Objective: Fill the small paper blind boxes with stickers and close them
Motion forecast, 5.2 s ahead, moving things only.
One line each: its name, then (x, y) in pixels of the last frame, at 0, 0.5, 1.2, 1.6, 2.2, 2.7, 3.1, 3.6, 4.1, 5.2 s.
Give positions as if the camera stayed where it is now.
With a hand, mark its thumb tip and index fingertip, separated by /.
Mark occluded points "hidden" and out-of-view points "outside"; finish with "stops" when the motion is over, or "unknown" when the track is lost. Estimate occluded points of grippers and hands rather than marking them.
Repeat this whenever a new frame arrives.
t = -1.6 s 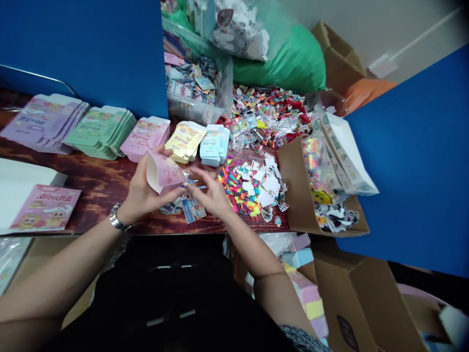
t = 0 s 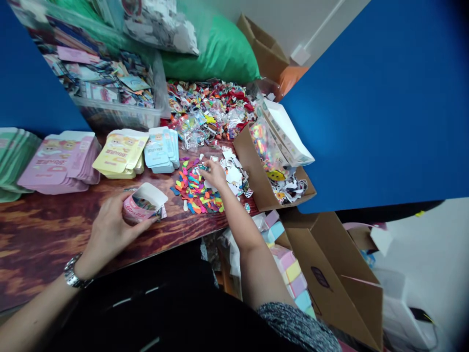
pink paper blind box: (143, 204) (144, 203) (162, 199) (159, 195) (151, 192) (148, 197) (148, 196) (153, 197) (156, 198) (160, 192)
small sticker pieces: (204, 169) (197, 181) (166, 193) hidden hidden hidden hidden hidden hidden hidden
small clear-wrapped trinket: hidden hidden hidden hidden (188, 148) (158, 194) (151, 189) hidden hidden hidden
left hand: (153, 213)/(136, 191) (154, 212)/(140, 190) (164, 207)/(157, 185) (163, 205)/(153, 181) (156, 202)/(144, 179) (155, 206)/(144, 182) (155, 204)/(146, 179) (157, 204)/(147, 179) (158, 206)/(149, 181) (164, 199)/(154, 175)
right hand: (200, 170)/(203, 167) (197, 183)/(196, 182) (169, 195)/(166, 197) (186, 160)/(184, 156) (192, 150)/(187, 146) (163, 195)/(158, 195) (154, 195)/(146, 193) (213, 148)/(209, 146) (225, 147)/(222, 140) (226, 133)/(227, 131)

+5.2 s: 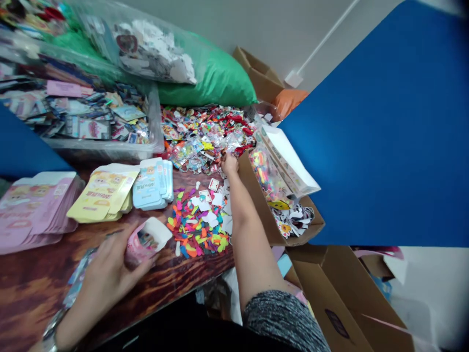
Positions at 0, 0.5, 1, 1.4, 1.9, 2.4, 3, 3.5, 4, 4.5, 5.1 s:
pink paper blind box: (147, 242) (135, 254) (106, 297) (84, 316) (81, 315) (78, 318) (63, 322) (50, 329) outside hidden outside
small brown charm: (224, 156) (145, 239) (127, 270) hidden hidden hidden hidden hidden hidden hidden hidden
left hand: (151, 250)/(141, 219) (152, 255)/(137, 226) (141, 277)/(121, 251) (132, 279)/(91, 249) (127, 282)/(84, 251) (130, 280)/(75, 261) (119, 289)/(57, 263) (111, 293)/(51, 266) (81, 313)/(22, 289) outside (72, 204)/(17, 173)
right hand: (225, 158)/(225, 156) (146, 250)/(139, 238) (133, 266)/(122, 248) (120, 275)/(109, 264) (123, 273)/(107, 264) (118, 281)/(97, 279) (105, 299)/(102, 257) (101, 298)/(93, 263) (64, 318)/(35, 288) (66, 318)/(34, 295) (81, 311)/(49, 292)

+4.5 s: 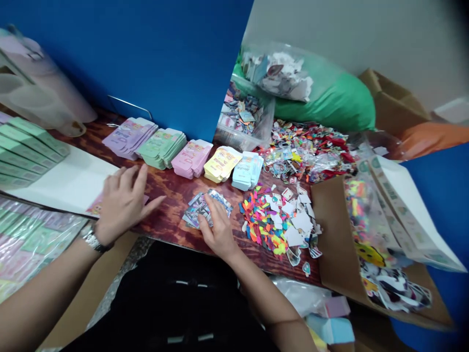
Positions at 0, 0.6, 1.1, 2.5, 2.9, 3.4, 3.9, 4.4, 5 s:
pink paper blind box: hidden (201, 150) (211, 167) (215, 198) (216, 199) (205, 199) (190, 178) (193, 184) (217, 205)
dark purple picture card: hidden hidden hidden hidden hidden hidden (199, 208) (237, 190) (220, 202)
left hand: (166, 195)/(151, 164) (209, 161)/(197, 136) (216, 184)/(204, 150) (221, 208)/(212, 173) (220, 209)/(213, 174) (222, 218)/(207, 168) (203, 197)/(192, 167) (201, 199)/(188, 176) (221, 218)/(214, 191)
right hand: (201, 216)/(205, 193) (206, 218)/(208, 196) (219, 187)/(222, 170) (225, 207)/(213, 191) (222, 211)/(223, 187) (232, 193)/(230, 179) (199, 214)/(209, 198) (248, 195)/(248, 190) (264, 203)/(259, 196)

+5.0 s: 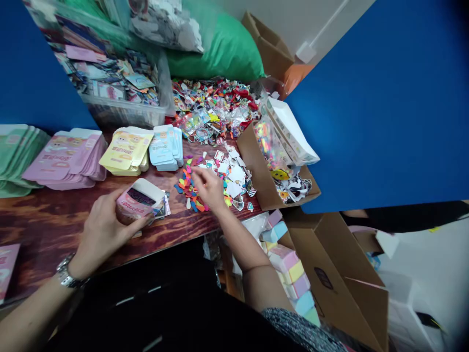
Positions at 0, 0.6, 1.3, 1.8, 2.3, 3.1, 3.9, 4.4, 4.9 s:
pink paper blind box: (139, 201) (147, 201) (169, 193) (167, 191) (168, 190) (165, 189) (160, 189) (162, 197) (177, 189)
dark purple picture card: (141, 197) (150, 197) (173, 191) (171, 188) (171, 187) (168, 185) (163, 185) (166, 193) (181, 186)
small sticker pieces: hidden (206, 165) (190, 185) (174, 183) hidden hidden hidden hidden hidden
pink elastic loop: hidden hidden hidden hidden hidden (207, 133) (207, 127) (188, 134) (168, 142)
light blue elastic loop: hidden hidden hidden hidden hidden hidden (209, 128) (196, 134) (177, 140)
left hand: (149, 213)/(129, 188) (154, 212)/(139, 189) (166, 205)/(156, 181) (167, 203)/(158, 177) (167, 200)/(158, 173) (168, 199)/(156, 173) (165, 200)/(150, 176) (166, 211)/(158, 182) (178, 207)/(174, 173)
right hand: (192, 175)/(186, 171) (206, 167)/(203, 167) (190, 184)/(191, 187) (177, 185)/(172, 180) (201, 138)/(202, 135) (206, 133)/(205, 134) (207, 131)/(208, 134) (189, 135)/(191, 139) (171, 143)/(175, 149)

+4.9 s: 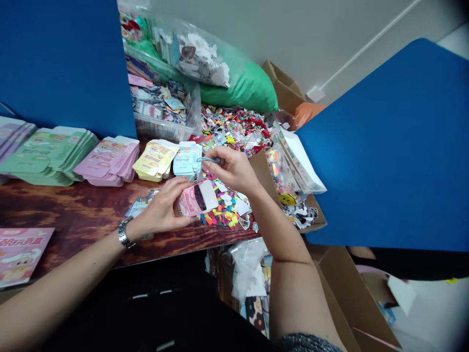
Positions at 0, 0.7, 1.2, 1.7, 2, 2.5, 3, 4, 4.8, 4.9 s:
pink paper blind box: (196, 199) (172, 206) (146, 214) (159, 227) (140, 229) (142, 218) (151, 223) (150, 225) (137, 233) (120, 236)
dark purple picture card: (200, 198) hidden hidden hidden hidden (147, 209) hidden hidden hidden hidden
pink elastic loop: (204, 160) (180, 197) (169, 243) (169, 243) (164, 244) (187, 215) (161, 214) hidden hidden hidden
light blue elastic loop: (208, 159) (187, 193) (180, 200) (176, 216) hidden hidden hidden hidden hidden hidden
right hand: (204, 161)/(205, 165) (186, 194)/(186, 194) (188, 195)/(185, 193) (181, 220)/(177, 209) (169, 238)/(167, 234) (193, 216)/(189, 216) (166, 215)/(161, 208) (167, 218)/(161, 214) (154, 228)/(143, 212) (152, 228)/(141, 210)

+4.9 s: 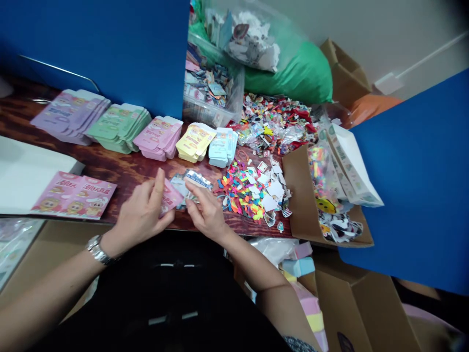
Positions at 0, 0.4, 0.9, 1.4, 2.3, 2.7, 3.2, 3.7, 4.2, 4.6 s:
pink paper blind box: (170, 197) (110, 195) (107, 203) stops
pink paper blind box: (160, 134) (160, 134) (168, 130) (177, 137) (192, 178) (193, 179) (174, 172) (175, 176) (176, 180) (202, 183)
pale gray-blue card: hidden (174, 193) (174, 193) (174, 193) hidden hidden hidden (176, 194) (195, 172) (203, 180)
left hand: (171, 204)/(158, 168) (131, 197)/(106, 158) (181, 135)/(162, 122) (185, 156)/(159, 118) (194, 188)/(188, 153) (192, 187)/(187, 153) (192, 186)/(175, 147) unknown
right hand: (189, 199)/(183, 182) (183, 199)/(174, 186) (188, 202)/(178, 192) (198, 174)/(193, 157) (200, 177)/(193, 171) (196, 187)/(190, 166) (191, 177)/(189, 167) (184, 188)/(185, 181) (216, 175)/(208, 168) (255, 170)/(256, 168)

